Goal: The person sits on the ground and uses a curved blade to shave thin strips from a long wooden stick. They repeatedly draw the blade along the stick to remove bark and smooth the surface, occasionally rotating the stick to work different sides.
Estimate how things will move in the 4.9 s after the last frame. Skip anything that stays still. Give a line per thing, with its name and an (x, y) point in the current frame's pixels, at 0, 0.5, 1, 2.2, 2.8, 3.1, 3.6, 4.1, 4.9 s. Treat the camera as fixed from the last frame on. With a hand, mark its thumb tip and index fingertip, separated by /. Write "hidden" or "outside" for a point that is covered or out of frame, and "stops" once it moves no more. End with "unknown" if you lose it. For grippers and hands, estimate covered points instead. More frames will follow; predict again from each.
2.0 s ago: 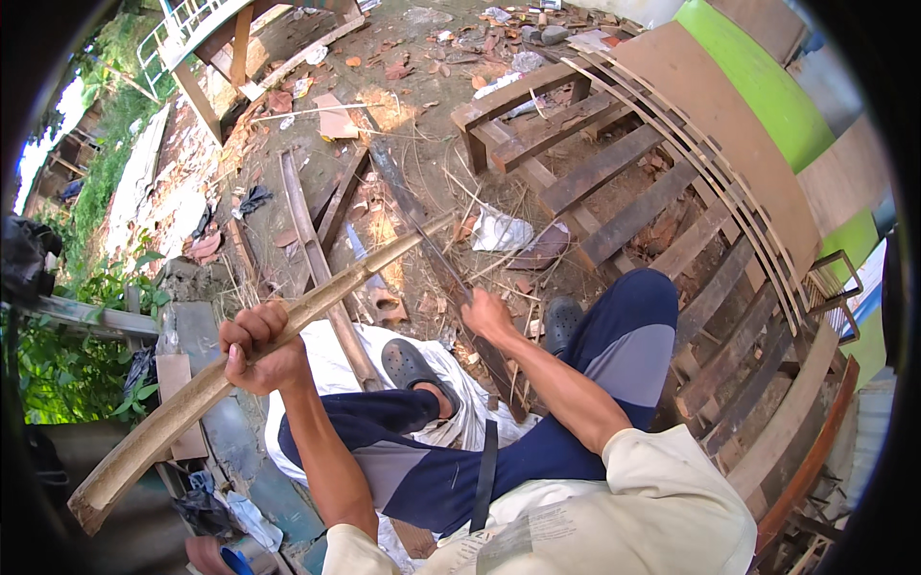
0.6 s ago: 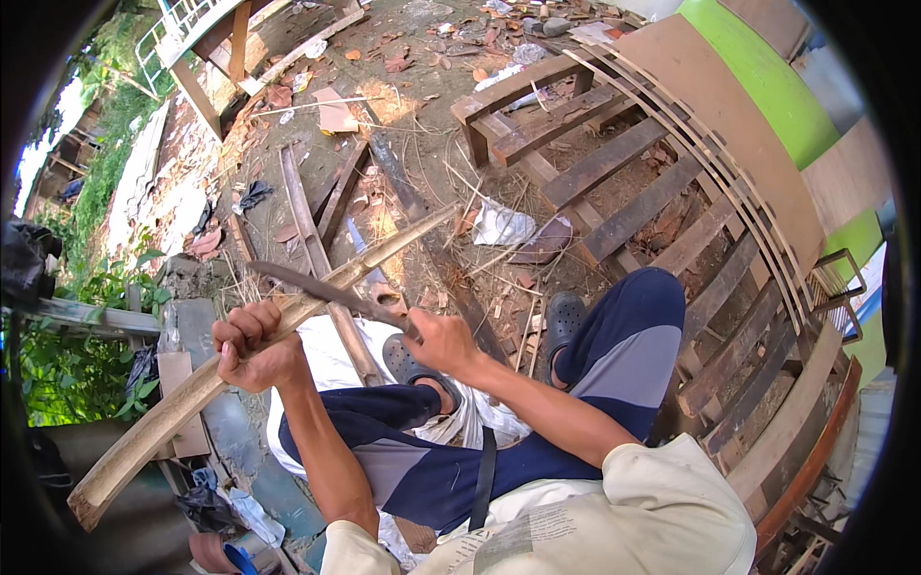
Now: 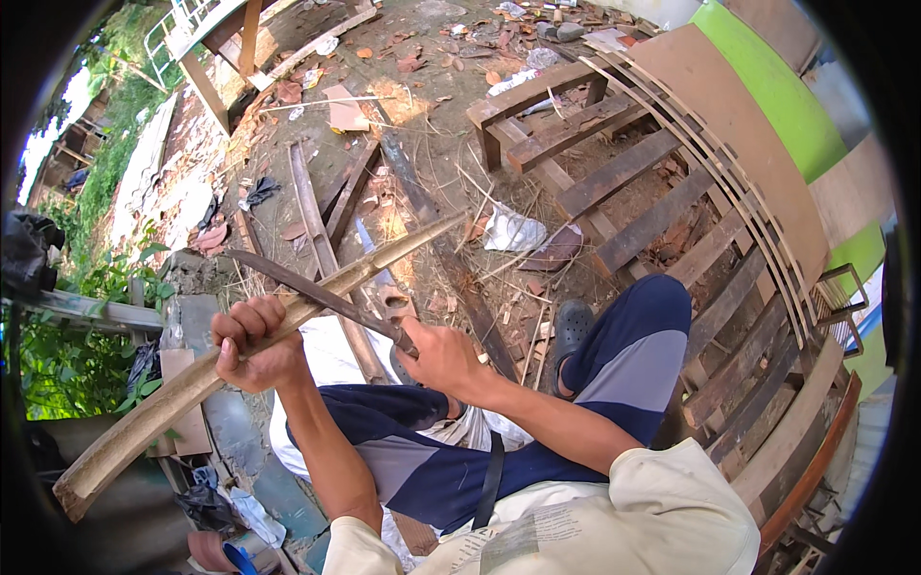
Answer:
curved machete: (331, 300) (353, 279) (394, 275) (494, 293) (430, 285) (460, 288) (420, 289) (439, 280) (502, 304)
left hand: (227, 345)/(243, 344) (239, 351)/(252, 349) (211, 348)/(230, 347) (150, 362)/(173, 372) (150, 356)/(172, 367) (151, 357)/(173, 368) (147, 353)/(170, 366) (151, 365)/(172, 375) (151, 367)/(171, 379)
right hand: (400, 350)/(411, 330) (418, 325)/(425, 312) (436, 311)/(443, 305) (501, 322)/(506, 321) (456, 327)/(465, 318) (477, 323)/(484, 317) (454, 330)/(462, 320) (462, 314)/(471, 309) (515, 327)/(521, 329)

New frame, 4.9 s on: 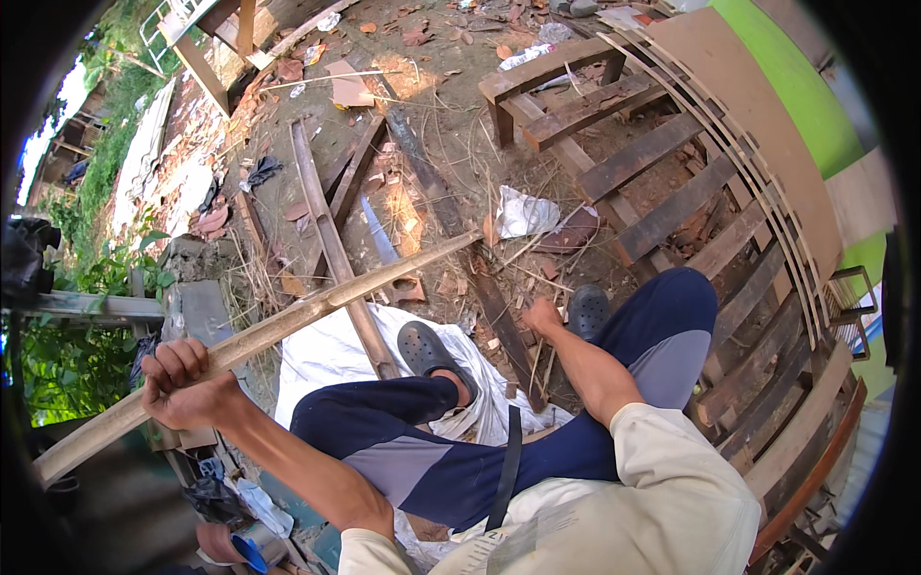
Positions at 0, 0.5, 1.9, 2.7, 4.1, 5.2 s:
long bamboo strip: (302, 313) (231, 347) (469, 127) (426, 116) (443, 276) (444, 270)
curved machete: (515, 287) (486, 230) (512, 158) (615, 111) (439, 234) (474, 113)
left hand: (146, 376)/(168, 386) (147, 405)/(164, 340) (342, 0)/(391, 17) (420, 131)/(438, 169) (436, 287)/(457, 305) (430, 320)/(451, 340)
right hand: (528, 312)/(534, 314) (507, 267)/(522, 277) (489, 273)/(501, 251) (584, 188)/(600, 197) (499, 272)/(536, 261) (533, 139)/(572, 142)

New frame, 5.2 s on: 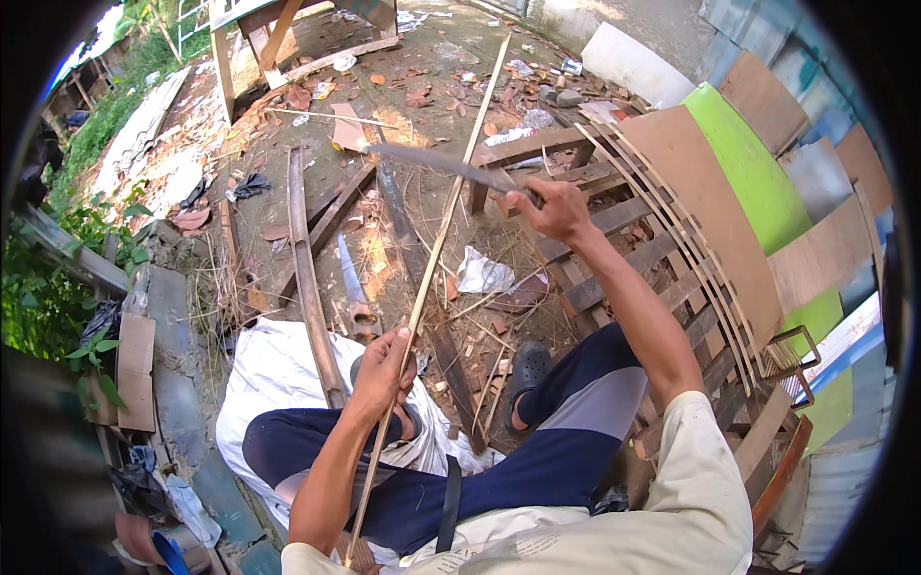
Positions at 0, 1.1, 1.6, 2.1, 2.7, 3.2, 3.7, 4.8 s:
long bamboo strip: (424, 287) (439, 276) (451, 280) (467, 289) (454, 293) (421, 271) (409, 283) (412, 292)
curved machete: (468, 171) (500, 116) (551, 149) (522, 206) (486, 225) (511, 194) (389, 293) (396, 278)
left hand: (407, 327)/(420, 349) (409, 332)/(423, 353) (427, 334)/(427, 351) (435, 341)/(440, 360) (436, 284)/(459, 313) (415, 279)/(425, 298) (402, 280)/(422, 298) (405, 283)/(424, 298)
right hand: (509, 199)/(537, 206) (534, 140)/(556, 154) (540, 161)/(534, 185) (513, 212)/(495, 223) (465, 260)/(463, 274) (520, 220)/(509, 247) (453, 312)/(474, 292) (456, 290)/(483, 278)

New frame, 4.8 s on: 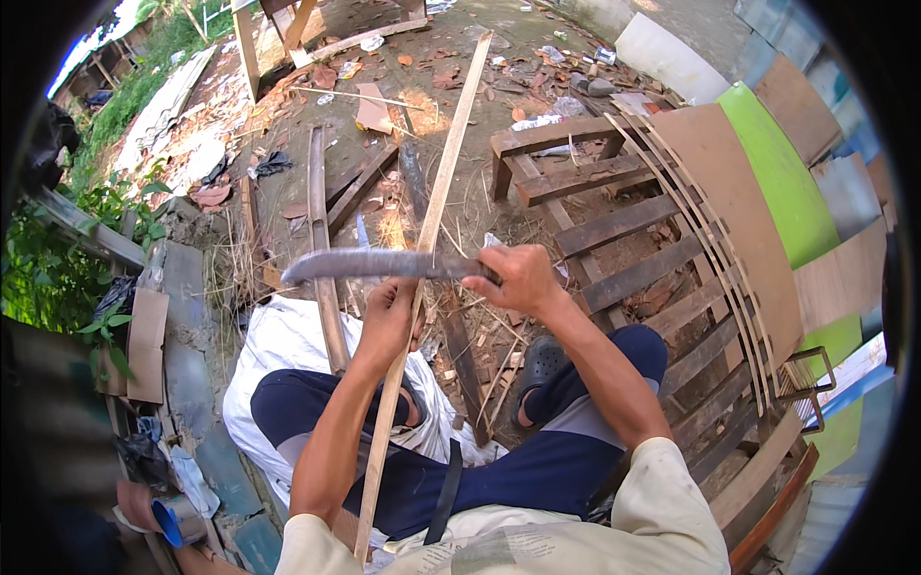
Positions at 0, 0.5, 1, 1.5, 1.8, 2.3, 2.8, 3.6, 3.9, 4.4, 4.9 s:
long bamboo strip: (419, 280) (442, 271) (453, 276) (437, 270) (416, 265) (417, 277) (407, 277) (395, 289) (402, 287) (403, 278) (412, 289)
curved machete: (403, 264) (492, 131) (554, 68) (585, 62) (469, 160) (429, 223) (522, 139) (379, 332) (377, 336) (380, 323) (396, 256)
left hand: (411, 271)/(432, 287) (431, 280)/(454, 294) (439, 284)/(462, 300) (412, 304)/(437, 326) (405, 258)/(426, 286) (415, 280)/(419, 300) (401, 291)/(401, 309) (383, 257)/(402, 278) (392, 259)/(409, 287) (390, 248)/(409, 273) (404, 262)/(420, 289)
right hand: (464, 282)/(495, 270) (533, 168)/(554, 174) (574, 93)/(595, 108) (608, 94)/(624, 110) (510, 203)/(530, 220) (476, 258)/(506, 248) (549, 176)/(565, 193) (444, 338)/(471, 315) (442, 342)/(462, 316) (442, 331)/(470, 307) (458, 274)/(491, 265)

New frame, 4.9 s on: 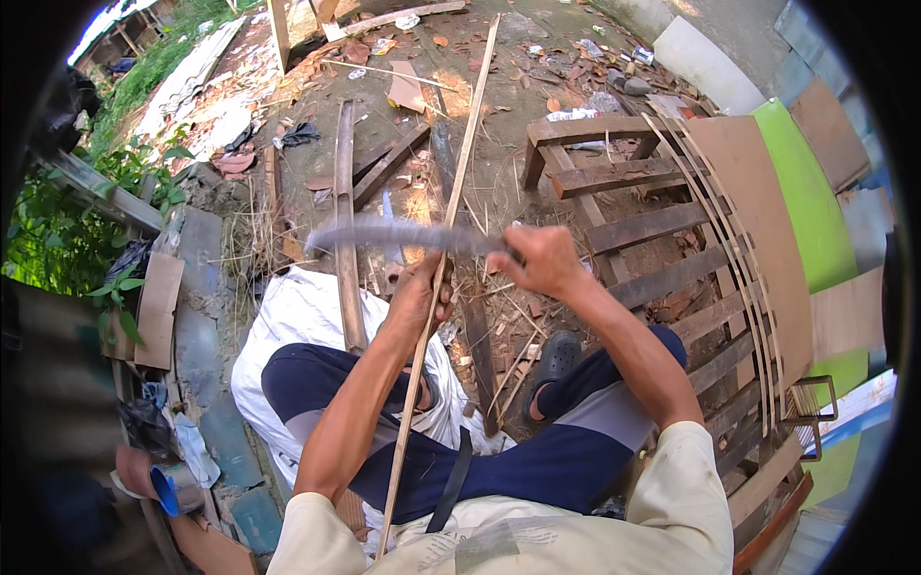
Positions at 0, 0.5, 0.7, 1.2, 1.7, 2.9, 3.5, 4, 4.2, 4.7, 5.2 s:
long bamboo strip: (439, 273) (452, 276) (463, 282) (489, 282) (452, 291) (463, 279) (456, 278) (461, 285) (462, 284) (465, 304) (484, 236)
curved machete: (424, 237) (566, 167) (541, 170) (564, 169) (430, 252) (449, 219) (458, 236) (498, 175) (505, 171) (608, 110) (629, 152)
left hand: (433, 244)/(447, 274) (446, 248)/(462, 272) (454, 253)/(478, 264) (478, 280)/(498, 311) (450, 261)/(473, 287) (476, 293)/(484, 294) (468, 300)/(475, 284) (459, 308)/(465, 293) (463, 309)/(464, 291) (453, 335)/(458, 301) (400, 289)/(405, 259)
right hand: (488, 262)/(520, 256) (537, 200)/(547, 212) (510, 227)/(522, 221) (522, 223)/(533, 217) (503, 270)/(520, 257) (499, 247)/(537, 246) (502, 249)/(542, 241) (531, 212)/(566, 216) (543, 198)/(574, 210) (630, 134)/(647, 158) (654, 193)/(661, 203)

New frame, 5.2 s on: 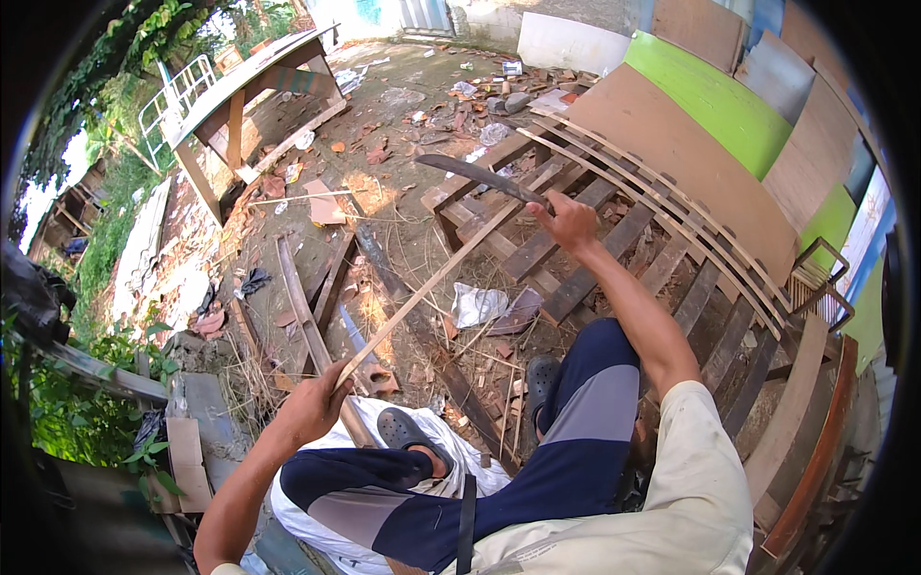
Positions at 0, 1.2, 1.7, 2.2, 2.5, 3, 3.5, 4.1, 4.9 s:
long bamboo strip: (396, 319) (356, 290) (284, 397) (273, 395) (286, 380) (300, 362) (299, 348) (299, 377) (300, 379)
curved machete: (497, 181) (570, 157) (475, 297) (472, 372) (465, 372) (425, 366) (449, 368) (408, 378) (448, 378)
left hand: (348, 386)/(345, 361) (252, 356)/(222, 338) (211, 410)/(236, 400) (274, 373)/(299, 386) (286, 362)/(310, 374) (291, 346)/(317, 360) (292, 332)/(318, 348) (280, 361)/(298, 377) (281, 365)/(295, 374)
right hand: (532, 204)/(551, 206) (537, 179)/(539, 186) (460, 319)/(459, 326) (474, 391)/(485, 391) (469, 389)/(480, 393) (444, 394)/(453, 395) (455, 388)/(463, 391) (441, 395)/(447, 394) (458, 398)/(466, 398)

